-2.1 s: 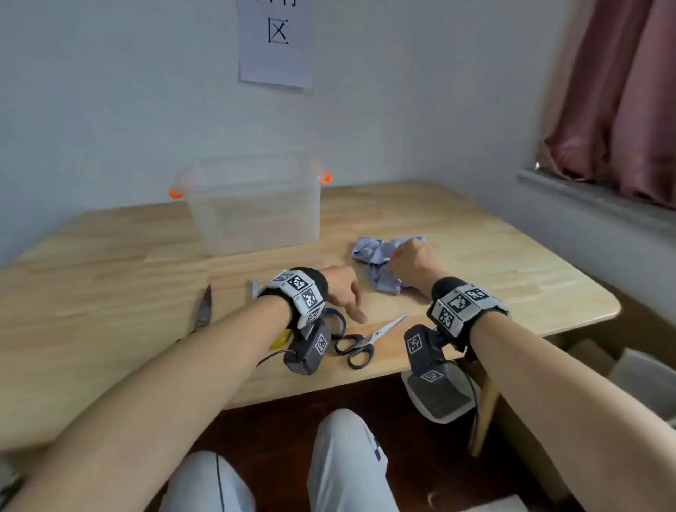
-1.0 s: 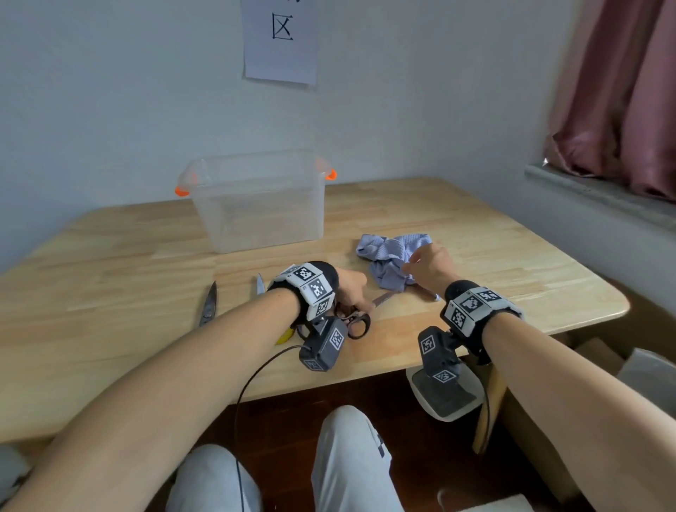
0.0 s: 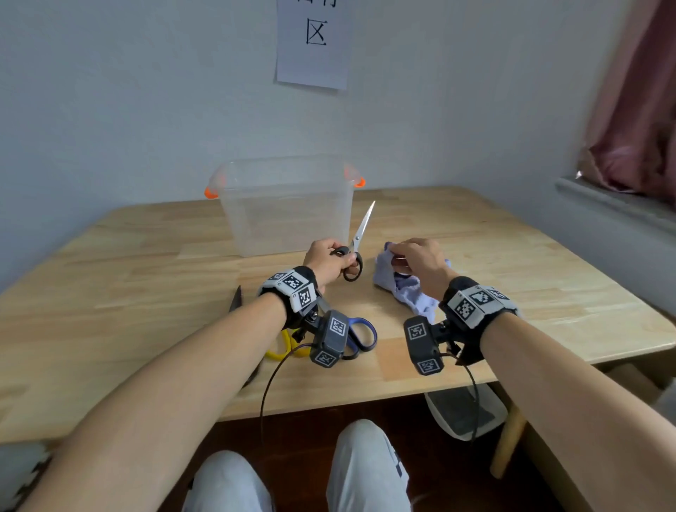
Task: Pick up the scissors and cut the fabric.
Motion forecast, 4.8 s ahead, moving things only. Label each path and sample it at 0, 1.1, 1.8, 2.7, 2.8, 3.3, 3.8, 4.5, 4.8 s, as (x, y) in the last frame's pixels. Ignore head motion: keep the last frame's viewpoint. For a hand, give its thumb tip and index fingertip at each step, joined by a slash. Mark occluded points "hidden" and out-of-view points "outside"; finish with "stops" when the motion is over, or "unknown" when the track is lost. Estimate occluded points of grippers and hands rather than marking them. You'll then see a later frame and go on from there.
small black-handled scissors: (356, 245) (373, 251) (372, 250) (373, 250) (372, 251) stops
light purple-blue fabric: (401, 283) (397, 295) (390, 295) (390, 296) (389, 296) stops
left hand: (353, 256)/(349, 253) (358, 257)/(365, 258) (360, 254)/(362, 262) stops
right hand: (391, 249)/(392, 255) (367, 258)/(364, 268) (370, 249)/(368, 255) (368, 247)/(368, 253) (369, 247)/(368, 255) (366, 246)/(364, 256) stops

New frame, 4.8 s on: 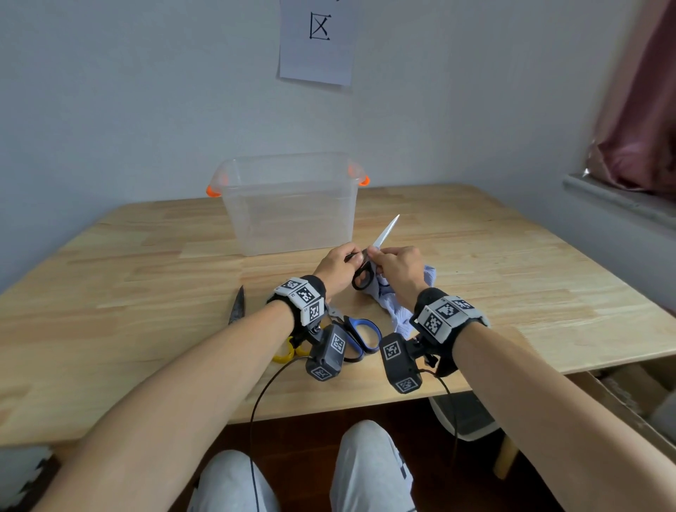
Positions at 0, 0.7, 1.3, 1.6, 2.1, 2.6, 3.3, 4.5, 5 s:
small black-handled scissors: (373, 250) (371, 252) (366, 254) (367, 255) (365, 258) (360, 258) (361, 261) (354, 266) (355, 265)
light purple-blue fabric: (390, 299) (388, 299) (386, 298) (387, 298) (385, 299) (384, 297) (385, 298) (378, 288) (378, 290)
left hand: (359, 255)/(362, 263) (354, 257)/(359, 266) (353, 261)/(358, 269) (354, 263)/(357, 270) (352, 268)/(357, 273) (349, 269)/(355, 271) (359, 273)/(357, 270) (350, 276)/(348, 277) (351, 275)/(349, 276)
right hand: (367, 248)/(367, 256) (365, 251)/(369, 266) (363, 252)/(370, 268) (368, 248)/(373, 264) (364, 252)/(366, 270) stops

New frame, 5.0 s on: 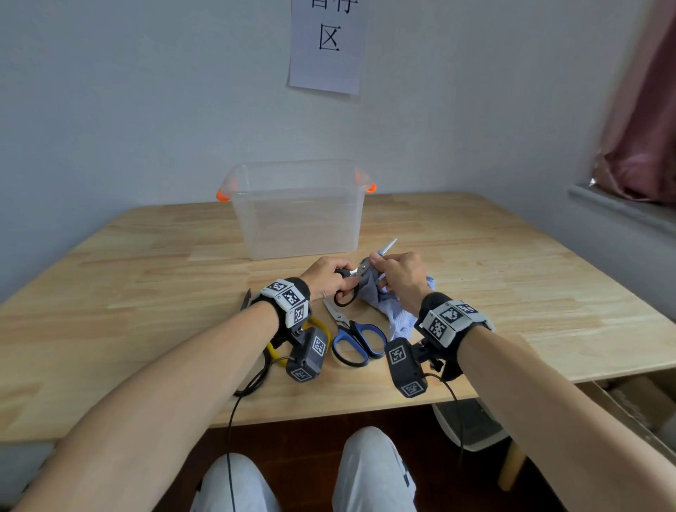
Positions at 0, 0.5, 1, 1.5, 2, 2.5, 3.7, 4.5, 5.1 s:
left hand: (357, 280)/(355, 281) (355, 282)/(355, 280) (352, 284)/(354, 279) (345, 281)/(347, 279) (347, 270)/(349, 271) (357, 273)/(358, 275) (357, 277)/(360, 278) (359, 280)/(362, 278) (355, 283)/(360, 282)
right hand: (371, 254)/(372, 271) (381, 247)/(382, 265) (386, 243)/(386, 258) (399, 243)/(395, 261) (375, 257)/(381, 268) (373, 260)/(374, 261) (367, 262)/(381, 259) (371, 261)/(373, 281) (372, 259)/(380, 277)

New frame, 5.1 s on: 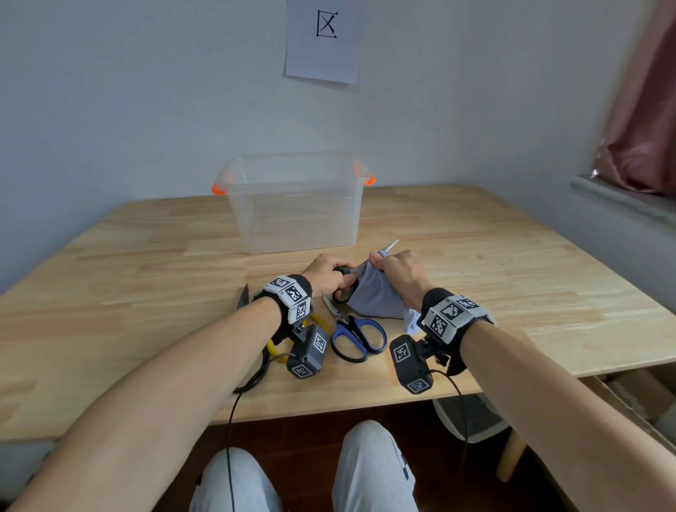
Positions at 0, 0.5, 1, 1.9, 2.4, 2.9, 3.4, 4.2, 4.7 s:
small black-handled scissors: (358, 270) (356, 270) (355, 268) (349, 263) (350, 262) (348, 261) (346, 262) (341, 247) (342, 247)
light purple-blue fabric: (378, 293) (379, 291) (383, 286) (381, 277) (374, 283) (374, 281) (375, 280) (376, 284) (377, 291)
left hand: (354, 278)/(359, 277) (352, 277)/(357, 273) (350, 275)/(353, 265) (342, 271)/(343, 261) (344, 269)/(345, 262) (342, 268)/(344, 260) (336, 269)/(339, 263) (335, 256)/(335, 253) (339, 253)/(340, 254)
right hand: (372, 253)/(379, 271) (373, 248)/(381, 271) (382, 241)/(390, 265) (385, 234)/(387, 254) (374, 241)/(386, 263) (377, 236)/(381, 258) (376, 238)/(383, 254) (378, 245)/(378, 262) (369, 257)/(388, 277)

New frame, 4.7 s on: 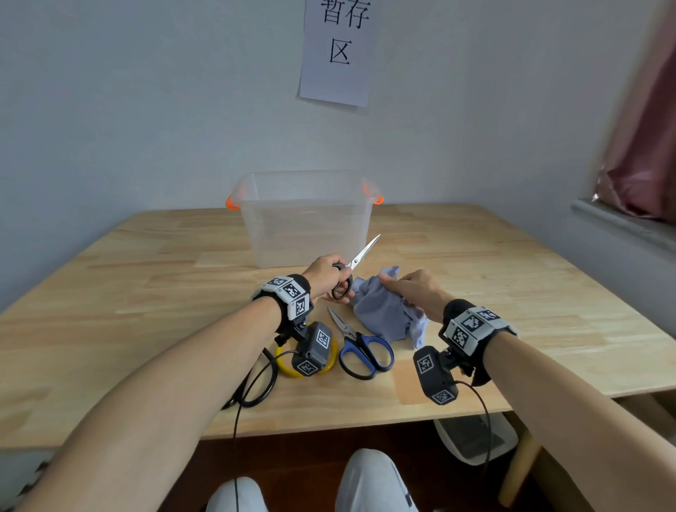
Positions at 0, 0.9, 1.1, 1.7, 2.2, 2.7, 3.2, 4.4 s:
small black-handled scissors: (352, 265) (357, 262) (367, 268) (377, 267) (381, 270) (378, 272) (375, 274) (372, 272)
left hand: (349, 270)/(350, 271) (348, 255)/(354, 267) (356, 256)/(365, 268) (370, 259)/(369, 277) (374, 261)/(373, 279) (372, 262)/(371, 281) (367, 263)/(361, 280) (366, 262)/(357, 280)
right hand: (378, 275)/(395, 295) (392, 267)/(406, 279) (382, 266)/(380, 275) (367, 276)/(373, 284) (379, 267)/(379, 277) (379, 271)/(377, 282) (377, 271)/(378, 285) (382, 261)/(384, 280)

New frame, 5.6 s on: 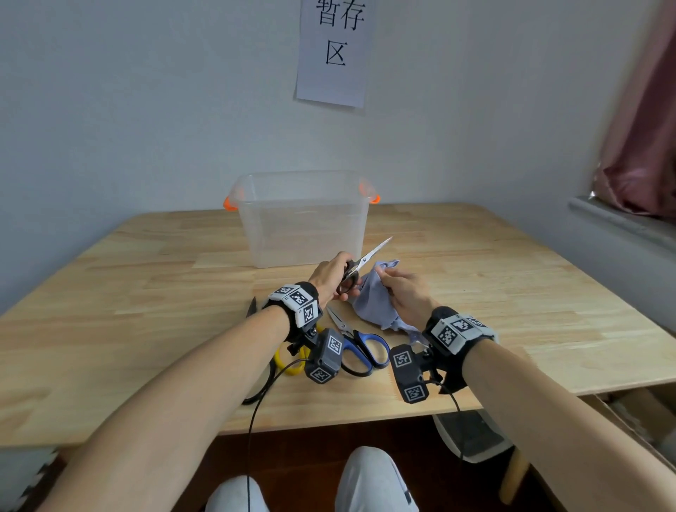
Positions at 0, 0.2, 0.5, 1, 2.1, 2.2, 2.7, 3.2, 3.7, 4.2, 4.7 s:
small black-handled scissors: (360, 264) (360, 265) (367, 270) (360, 263) (363, 270) (369, 268) stops
left hand: (350, 257)/(359, 276) (350, 260)/(359, 279) (360, 260)/(364, 280) (353, 258)/(358, 276) (358, 279)/(353, 274) (360, 280)/(355, 275) (358, 266)/(358, 268) (358, 265)/(356, 269) (360, 268)/(357, 272) stops
right hand: (373, 271)/(367, 280) (373, 271)/(366, 280) (370, 269)/(365, 278) (377, 275)/(373, 284) (382, 274)/(375, 277) (380, 275)/(369, 279) (369, 277)/(364, 283) (370, 273)/(361, 278) (362, 278)/(364, 288) (366, 279)/(367, 284) (366, 271)/(364, 279)

